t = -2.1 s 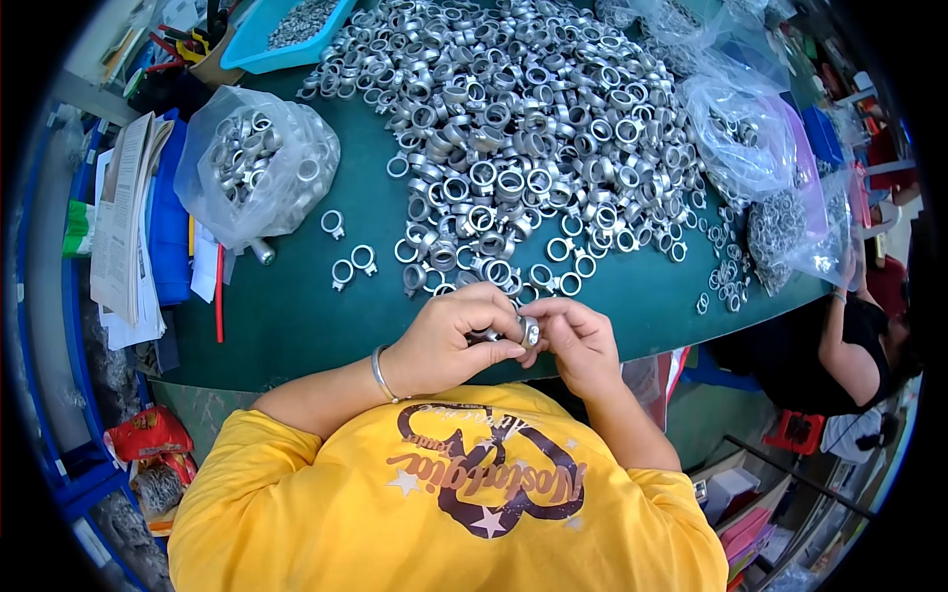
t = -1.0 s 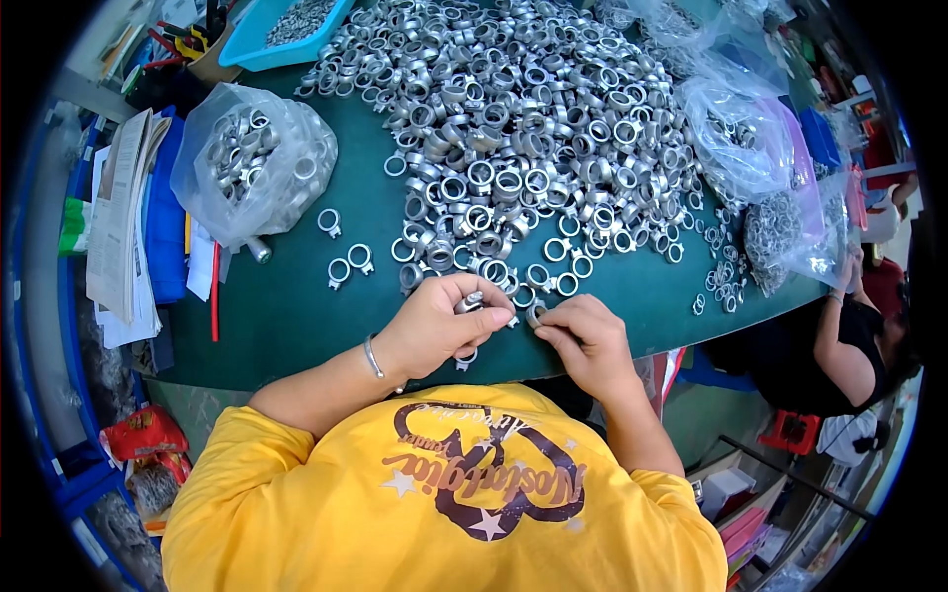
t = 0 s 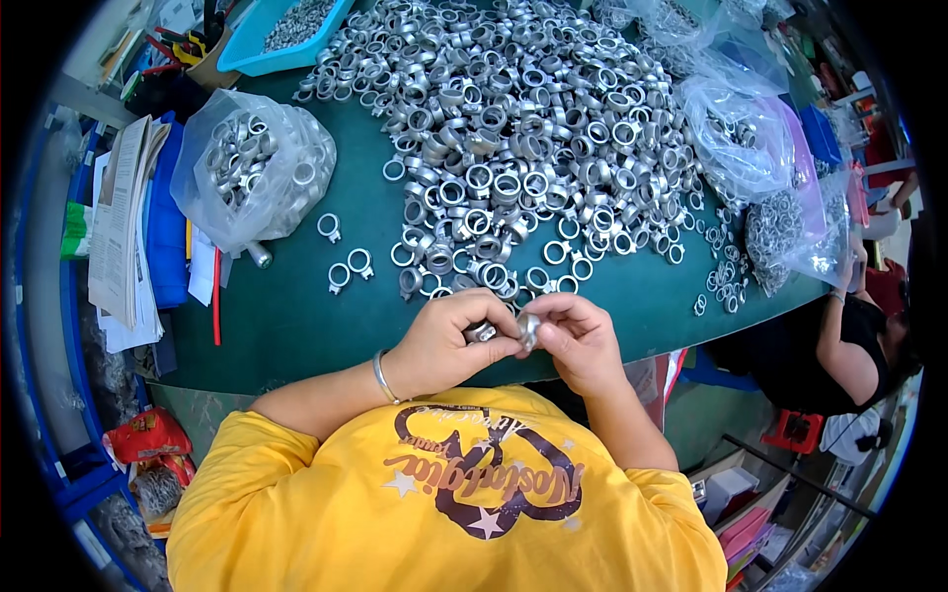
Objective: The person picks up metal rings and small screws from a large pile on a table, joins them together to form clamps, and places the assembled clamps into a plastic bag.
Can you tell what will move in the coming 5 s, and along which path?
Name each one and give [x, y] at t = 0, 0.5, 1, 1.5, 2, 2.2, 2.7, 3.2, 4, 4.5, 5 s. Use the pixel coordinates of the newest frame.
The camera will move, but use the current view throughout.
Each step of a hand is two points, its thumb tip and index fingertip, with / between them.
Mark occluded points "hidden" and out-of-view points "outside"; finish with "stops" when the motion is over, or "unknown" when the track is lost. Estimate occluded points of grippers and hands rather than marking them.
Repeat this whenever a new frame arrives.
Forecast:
silver metal clamp ring: [527, 330] [435, 261] hidden hidden hidden hidden hidden hidden hidden hidden hidden
silver metal clamp ring: [566, 287] [566, 287] [566, 287] [541, 305] [540, 315] [546, 320] [546, 316] [544, 309] hidden hidden hidden
silver metal clamp ring: [554, 253] [554, 253] [554, 253] [554, 253] [554, 253] [554, 253] [554, 253] [554, 253] [551, 261] [521, 292] [514, 292]
left hand: [512, 344]/[511, 331] [451, 253]/[460, 254] [261, 132]/[255, 116] [509, 309]/[514, 298] [522, 331]/[524, 321] [520, 331]/[524, 322] [522, 327]/[529, 312] [513, 311]/[514, 292] [475, 285]/[475, 275] [499, 291]/[504, 272] [506, 310]/[506, 298]
right hand: [541, 327]/[533, 309] [566, 323]/[566, 323] [580, 297]/[580, 288] [550, 319]/[548, 314] [553, 322]/[551, 304] [553, 327]/[549, 296] [537, 335]/[551, 299] [551, 317]/[552, 291] [540, 279]/[544, 271] [520, 311]/[534, 294] [524, 316]/[539, 302]

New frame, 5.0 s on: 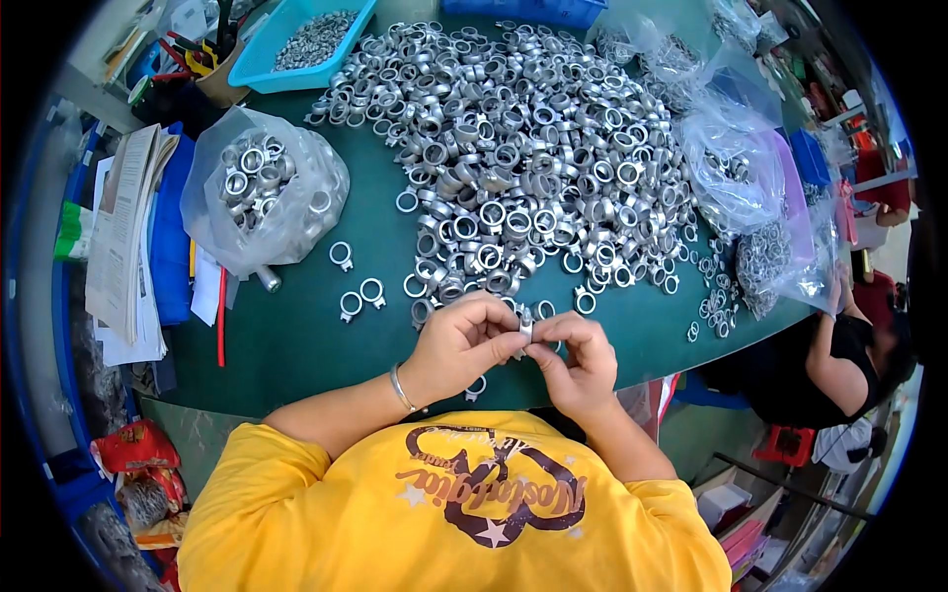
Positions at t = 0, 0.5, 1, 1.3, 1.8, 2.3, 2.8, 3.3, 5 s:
silver metal clamp ring: [526, 324] [527, 327] [539, 325] [541, 322] [536, 323] [497, 341] [493, 332] [492, 345] [468, 311]
silver metal clamp ring: [585, 302] [585, 302] [585, 302] [585, 302] [585, 302] [585, 302] [542, 329] [531, 338] [515, 306]
left hand: [516, 340]/[516, 328] [515, 346]/[516, 336] [513, 342]/[517, 331] [512, 336]/[520, 328] [514, 336]/[519, 324] [500, 309]/[520, 315] [518, 346]/[522, 337] [519, 357]/[517, 346] [508, 321]/[507, 306]
right hand: [532, 345]/[548, 333] [549, 320]/[534, 308] [553, 339]/[546, 307] [551, 339]/[553, 301] [544, 332]/[539, 308] [543, 349]/[552, 336] [547, 343]/[548, 336] [542, 341]/[543, 332] [520, 322]/[525, 312]

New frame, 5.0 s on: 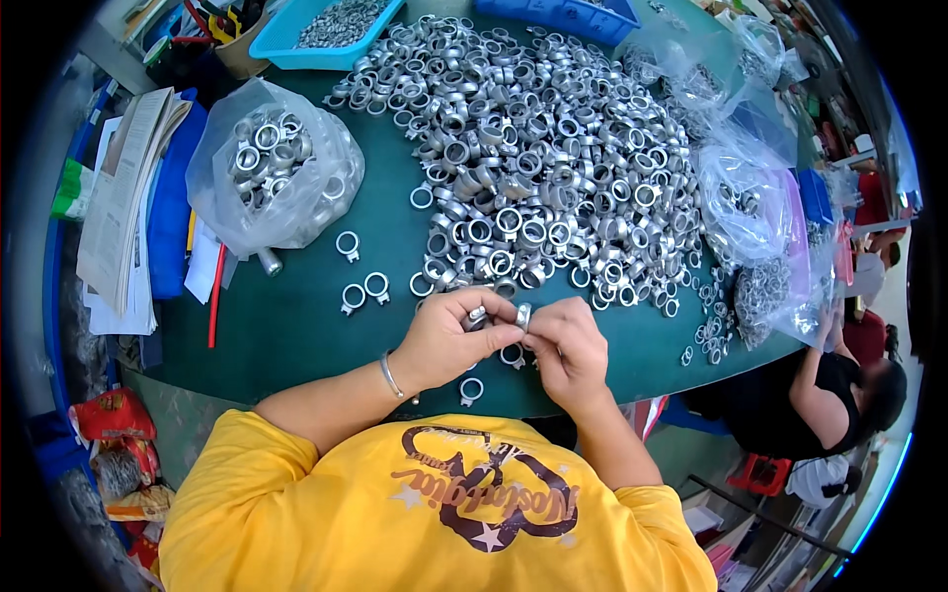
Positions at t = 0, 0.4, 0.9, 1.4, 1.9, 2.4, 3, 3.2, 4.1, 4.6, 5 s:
silver metal clamp ring: [476, 317] [476, 326] [476, 336] [476, 324] hidden hidden hidden hidden hidden hidden hidden
silver metal clamp ring: [523, 317] [526, 325] [531, 331] [540, 322] [455, 288] hidden hidden hidden hidden hidden hidden
silver metal clamp ring: hidden hidden hidden hidden [537, 276] [544, 298] [555, 316] [557, 323] [541, 341] [515, 344] [476, 307]
left hand: [514, 331]/[514, 316] [517, 344]/[515, 330] [516, 347]/[516, 335] [510, 329]/[515, 328] [475, 274]/[480, 284] [271, 118]/[259, 94] [285, 134]/[275, 130] [438, 242]/[438, 241] [535, 361]/[532, 349] [514, 309]/[525, 321] [509, 308]/[510, 306]
right hand: [525, 332]/[532, 323] [527, 339]/[531, 330] [535, 343]/[538, 309] [540, 340]/[551, 321] [540, 288]/[552, 276] [545, 314]/[554, 305] [563, 320]/[553, 310] [559, 319]/[538, 316] [549, 339]/[540, 323] [540, 350]/[545, 338] [555, 296]/[558, 289]

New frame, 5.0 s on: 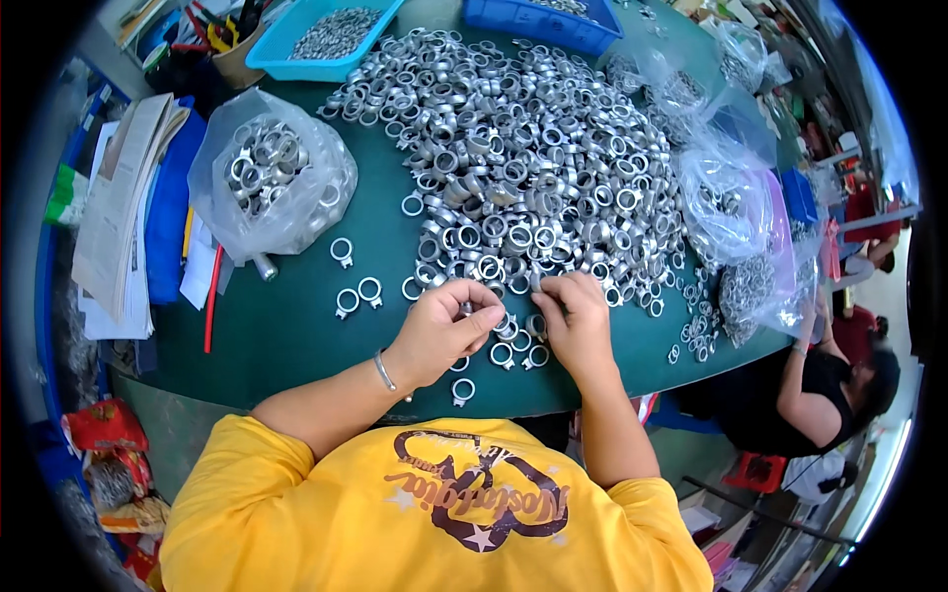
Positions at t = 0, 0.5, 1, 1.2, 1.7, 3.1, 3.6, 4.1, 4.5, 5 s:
silver metal clamp ring: [465, 309] [471, 325] [473, 341] [472, 333] hidden hidden hidden hidden hidden hidden
silver metal clamp ring: [536, 284] [518, 322] [522, 331] [526, 327] hidden hidden hidden hidden hidden hidden
silver metal clamp ring: hidden hidden hidden hidden [518, 278] [495, 294] [498, 300] [499, 279] [439, 305] hidden
left hand: [497, 310]/[498, 308] [508, 330]/[509, 327] [510, 348]/[508, 340] [507, 340]/[508, 324] [496, 313]/[497, 315] [488, 313]/[486, 303] [489, 316]/[490, 309] [479, 296]/[478, 290] [445, 256]/[453, 266] [280, 132]/[276, 116]
right hand: [542, 298]/[544, 292] [516, 344]/[523, 334] [540, 323]/[531, 310] [537, 333]/[538, 312] [537, 287]/[527, 276] [519, 259]/[496, 263] [504, 280]/[489, 283] [511, 288]/[511, 271] [522, 276]/[520, 270] [522, 253]/[522, 256]

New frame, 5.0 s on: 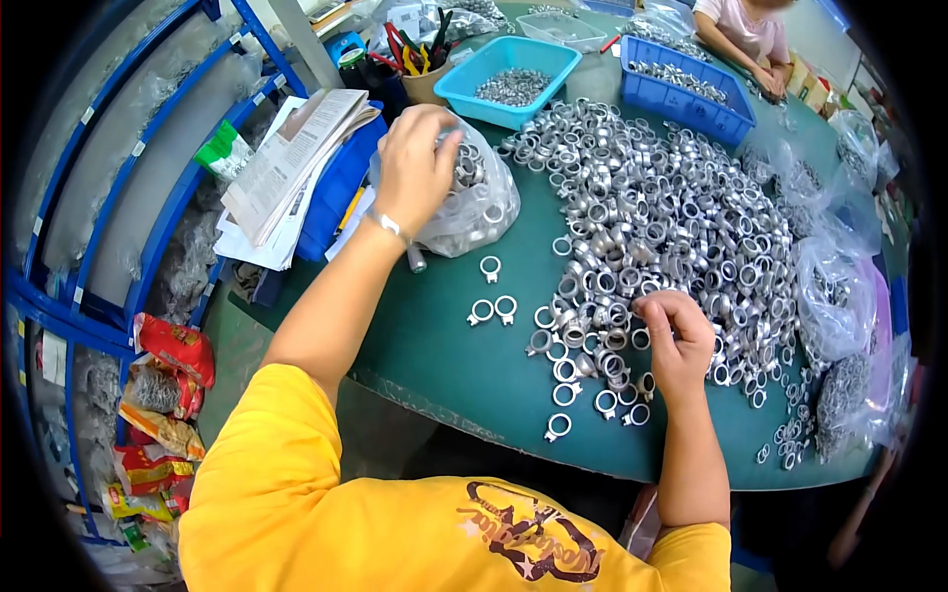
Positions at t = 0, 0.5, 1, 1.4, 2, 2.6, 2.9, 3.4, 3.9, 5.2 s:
silver metal clamp ring: [490, 266] [573, 301] [604, 316] [603, 319] [616, 324] [558, 315] [554, 313] [552, 327] [549, 319] [538, 310]
silver metal clamp ring: hidden hidden hidden hidden hidden [669, 274] [603, 309] [610, 315] [600, 315] [599, 319]
left hand: [459, 148]/[458, 134] [555, 300]/[562, 293] [590, 313]/[601, 305] [594, 337]/[596, 324] [588, 315]/[591, 314] [592, 324]/[590, 318] [591, 315]/[595, 309] [593, 334]/[597, 323] [589, 324]/[593, 310] [580, 312]/[584, 301]
right hand: [648, 306]/[647, 309] [624, 315]/[624, 289] [613, 332]/[615, 323] [616, 329]/[616, 320] [619, 344]/[630, 316] [668, 280]/[674, 272] [607, 327]/[609, 317] [605, 335]/[629, 314] [598, 336]/[623, 316] [601, 340]/[607, 321]

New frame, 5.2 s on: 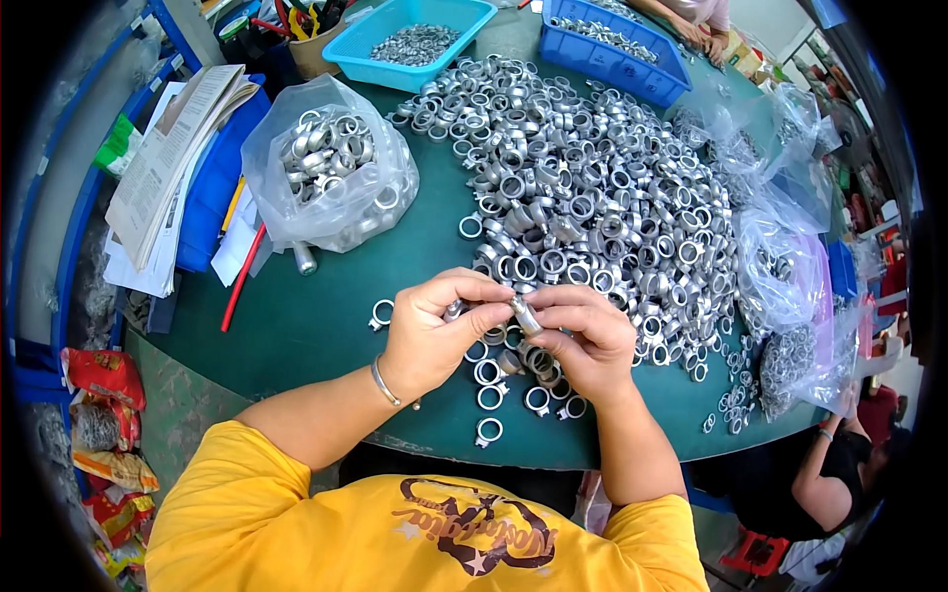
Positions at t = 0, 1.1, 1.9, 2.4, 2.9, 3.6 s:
silver metal clamp ring: [526, 315] [492, 339] [502, 379] hidden hidden hidden
silver metal clamp ring: hidden [566, 309] [560, 374] [531, 376] hidden hidden
left hand: [503, 309]/[507, 296] [531, 344]/[530, 343] [544, 393]/[546, 382] [524, 344]/[542, 359] [337, 116]/[330, 114] [521, 341]/[525, 332]
right hand: [530, 337]/[536, 317] [571, 319]/[582, 302] [583, 367]/[564, 352] [556, 399]/[554, 391] [630, 378]/[626, 377] [566, 406]/[572, 392]

